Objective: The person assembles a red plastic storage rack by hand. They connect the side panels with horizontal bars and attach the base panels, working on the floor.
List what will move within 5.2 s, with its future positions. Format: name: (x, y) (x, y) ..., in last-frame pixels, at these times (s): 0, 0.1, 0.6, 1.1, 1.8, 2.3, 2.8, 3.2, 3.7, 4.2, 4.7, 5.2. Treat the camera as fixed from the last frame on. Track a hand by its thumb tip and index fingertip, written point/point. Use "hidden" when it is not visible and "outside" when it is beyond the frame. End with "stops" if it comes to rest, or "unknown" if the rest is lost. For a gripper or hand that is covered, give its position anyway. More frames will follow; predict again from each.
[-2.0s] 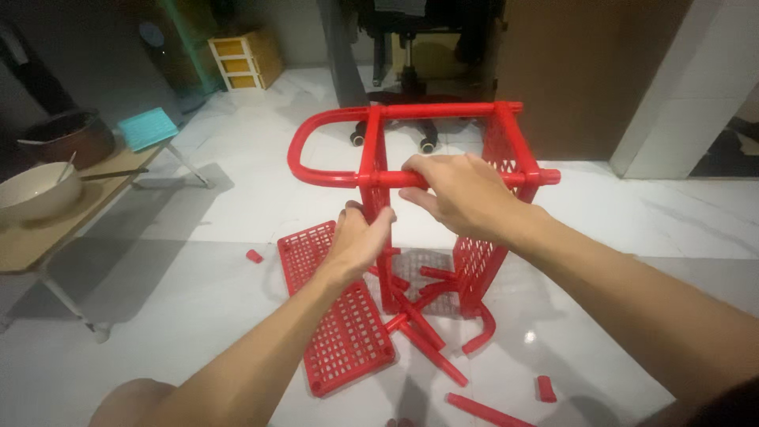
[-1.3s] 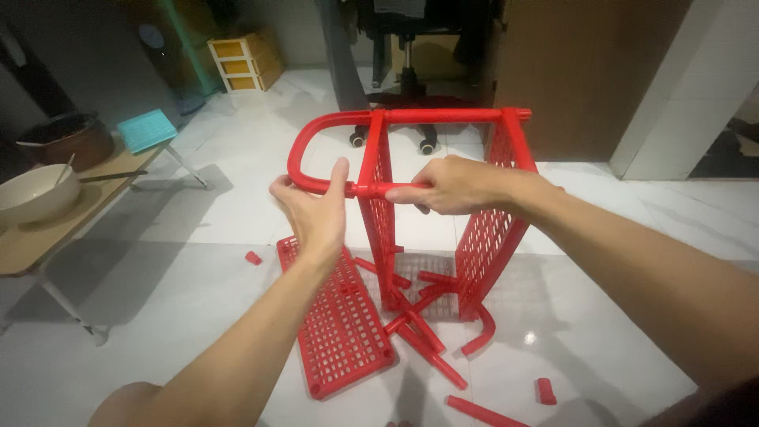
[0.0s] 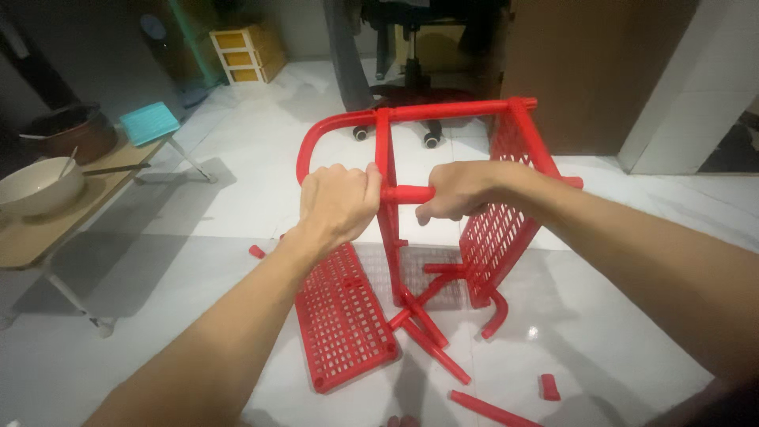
left hand: (375, 167)/(362, 199) (373, 167)/(360, 200) (370, 167)/(358, 198) (372, 168)/(361, 195) (376, 178)/(372, 184) (374, 174)/(366, 193) (375, 178)/(372, 182) (372, 179)/(369, 179) (376, 182)/(375, 175) (377, 177)/(370, 190) (375, 184)/(374, 174) (378, 179)/(371, 186)
right hand: (428, 219)/(457, 217) (427, 207)/(446, 198) (423, 202)/(441, 197) (423, 205)/(438, 201) (424, 223)/(450, 224) (436, 204)/(444, 204) (432, 209)/(448, 201) (439, 200)/(443, 200) (431, 218)/(453, 214) (436, 208)/(449, 204) (436, 212)/(452, 210) (427, 213)/(442, 205)

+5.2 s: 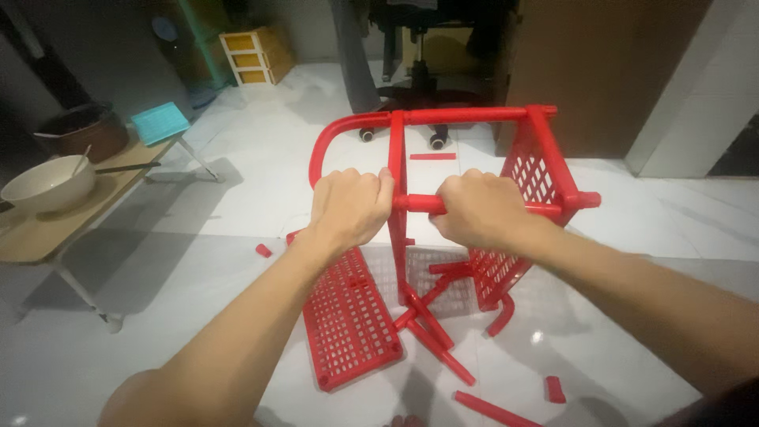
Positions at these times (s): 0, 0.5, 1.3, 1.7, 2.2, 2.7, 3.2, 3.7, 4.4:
left hand: (386, 182)/(379, 189) (384, 187)/(380, 184) (383, 188)/(382, 178) (383, 187)/(383, 182) (381, 184)/(372, 191) (384, 182)/(376, 198) (383, 179)/(370, 205) (382, 186)/(376, 192) (383, 179)/(369, 204)
right hand: (435, 217)/(450, 209) (446, 214)/(460, 212) (438, 217)/(457, 210) (440, 215)/(452, 210) (440, 212)/(456, 207) (429, 229)/(450, 225) (442, 209)/(452, 207) (425, 223)/(438, 220) (407, 221)/(418, 201)

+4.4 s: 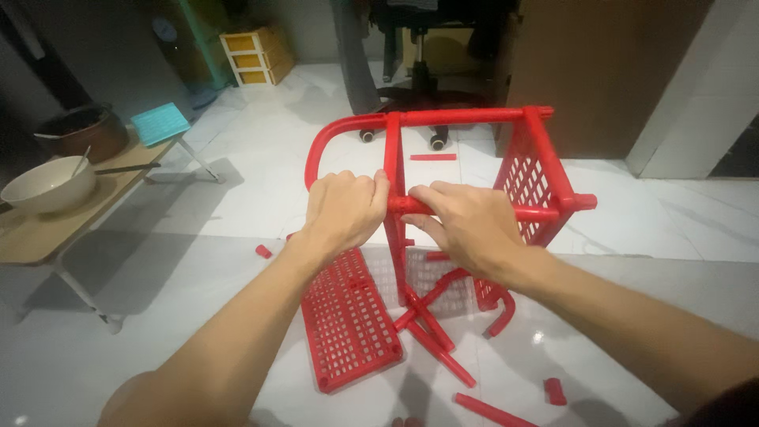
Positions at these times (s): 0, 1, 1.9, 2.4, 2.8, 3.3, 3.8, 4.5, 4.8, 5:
red U-shaped handle: (313, 157) (312, 157) (312, 158) (311, 158) (309, 158) (310, 158) (306, 166) (289, 177) (284, 191) (264, 216)
red perforated shelf panel: (394, 217) (394, 216) (394, 218) (394, 218) (391, 216) (392, 217) (391, 225) (382, 234) (383, 244) (369, 259)
red perforated shelf panel: (519, 213) (523, 215) (523, 215) (527, 215) (512, 212) (512, 212) (512, 212) (500, 224) (501, 234) (489, 235)
straight red plastic tube: (480, 210) (480, 205) (482, 204) (488, 206) (461, 176) (483, 177) (471, 261) (452, 304) stops
straight red plastic tube: (461, 116) (459, 115) (459, 117) (461, 117) (454, 118) (454, 118) (454, 118) (443, 126) (448, 137) (436, 146)
left hand: (382, 179)/(369, 204) (379, 183)/(371, 191) (381, 175)/(365, 206) (379, 183)/(370, 198) (380, 176)/(365, 205) (385, 177)/(373, 192) (399, 174)/(378, 188) (378, 171)/(353, 142) (390, 174)/(364, 137) (425, 173)/(404, 139)
right hand: (407, 221)/(418, 201) (415, 219)/(410, 191) (421, 220)/(421, 195) (423, 221)/(423, 194) (417, 181)/(424, 139) (456, 176)/(469, 153) (461, 260)/(468, 248) (511, 135)/(532, 117) (512, 167)/(521, 165) (491, 169)/(497, 165)

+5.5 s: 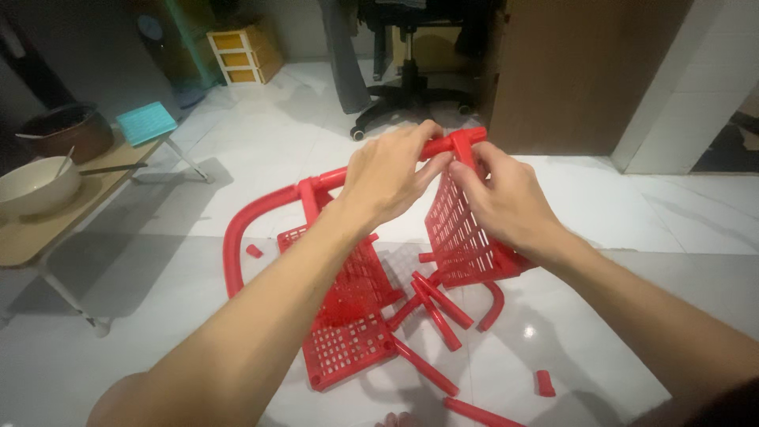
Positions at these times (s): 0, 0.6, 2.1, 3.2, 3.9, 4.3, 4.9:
red U-shaped handle: (231, 251) (224, 276) (226, 266) (298, 171) (325, 159) (325, 166) (324, 167)
red perforated shelf panel: (346, 275) (342, 289) (345, 276) (379, 222) (405, 212) (400, 223) (399, 226)
red perforated shelf panel: (464, 228) (456, 227) (467, 224) (469, 286) stops
straight red plastic tube: (389, 163) (374, 175) (374, 182) (458, 223) (488, 227) (486, 240) (483, 236)
left hand: (447, 157)/(434, 138) (436, 154)/(422, 150) (440, 180)/(425, 166) (499, 286)/(514, 261) (420, 202)/(414, 168) (385, 218)/(384, 204) (379, 215)/(384, 200)
right hand: (456, 165)/(460, 159) (446, 169)/(449, 164) (517, 222)/(507, 226) (445, 173)/(430, 204) (448, 175)/(439, 204) (442, 188)/(430, 218) (429, 189)/(433, 221)

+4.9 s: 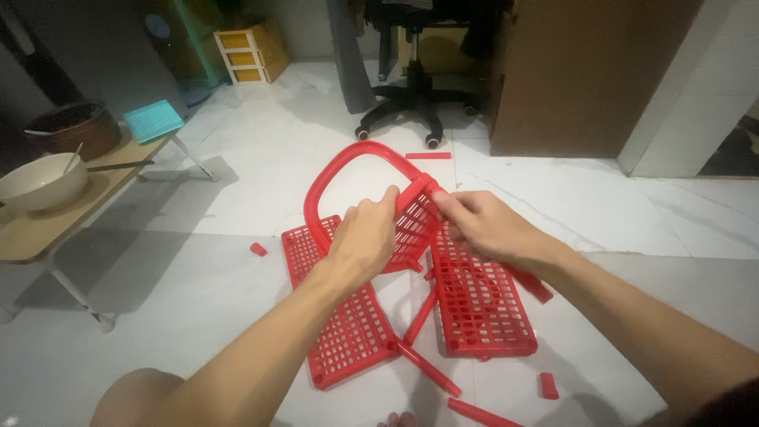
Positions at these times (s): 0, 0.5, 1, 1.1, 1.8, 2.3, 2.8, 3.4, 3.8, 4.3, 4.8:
straight red plastic tube: (490, 241) (491, 243) (493, 249) (491, 246) (490, 236) (489, 243) (488, 228) (490, 234) (487, 224) (482, 232) (481, 225)
right hand: (435, 193)/(439, 225) (435, 198)/(441, 228) (446, 192)/(452, 227) (442, 193)/(451, 229) (430, 199)/(447, 219) (445, 190)/(450, 234) (435, 193)/(455, 220) (445, 189)/(462, 235) (442, 199)/(454, 223) (447, 190)/(443, 234) (442, 203)/(457, 214)

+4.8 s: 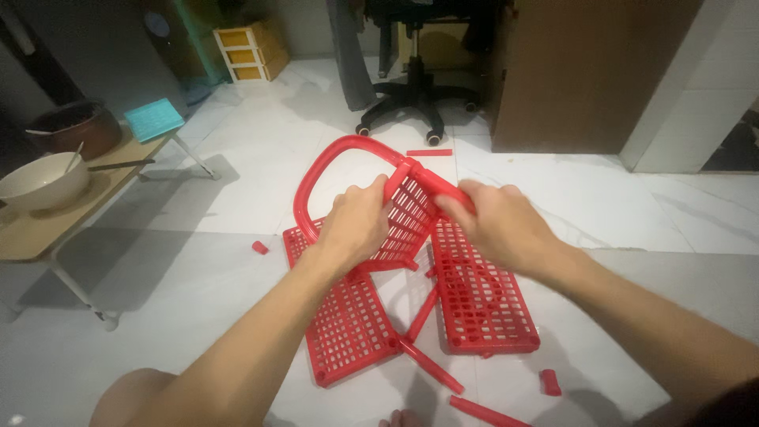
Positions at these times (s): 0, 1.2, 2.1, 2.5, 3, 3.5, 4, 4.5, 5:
red U-shaped handle: (319, 164) (310, 170) (351, 184) (354, 205) (368, 302) (382, 307) (381, 297) stops
red perforated shelf panel: (396, 224) (392, 222) (405, 246) (420, 253) (436, 276) (458, 273) (455, 265) stops
straight red plastic tube: (480, 219) (487, 214) (395, 287) (395, 287) (395, 287) (395, 287) (395, 287) (395, 287) hidden
left hand: (389, 202)/(384, 194) (381, 196)/(374, 188) (392, 260)/(401, 238) (425, 273)/(415, 245) (440, 237)/(435, 205) (439, 228)/(435, 219) (433, 213)/(430, 211) (429, 211)/(425, 209) (433, 207)/(425, 215)
right hand: (442, 199)/(458, 210) (457, 216)/(472, 207) (471, 234)/(448, 246) (447, 205)/(431, 226) (451, 202)/(438, 220) (451, 199)/(439, 221) (444, 192)/(430, 210) (444, 186)/(428, 204) (441, 185)/(425, 204)

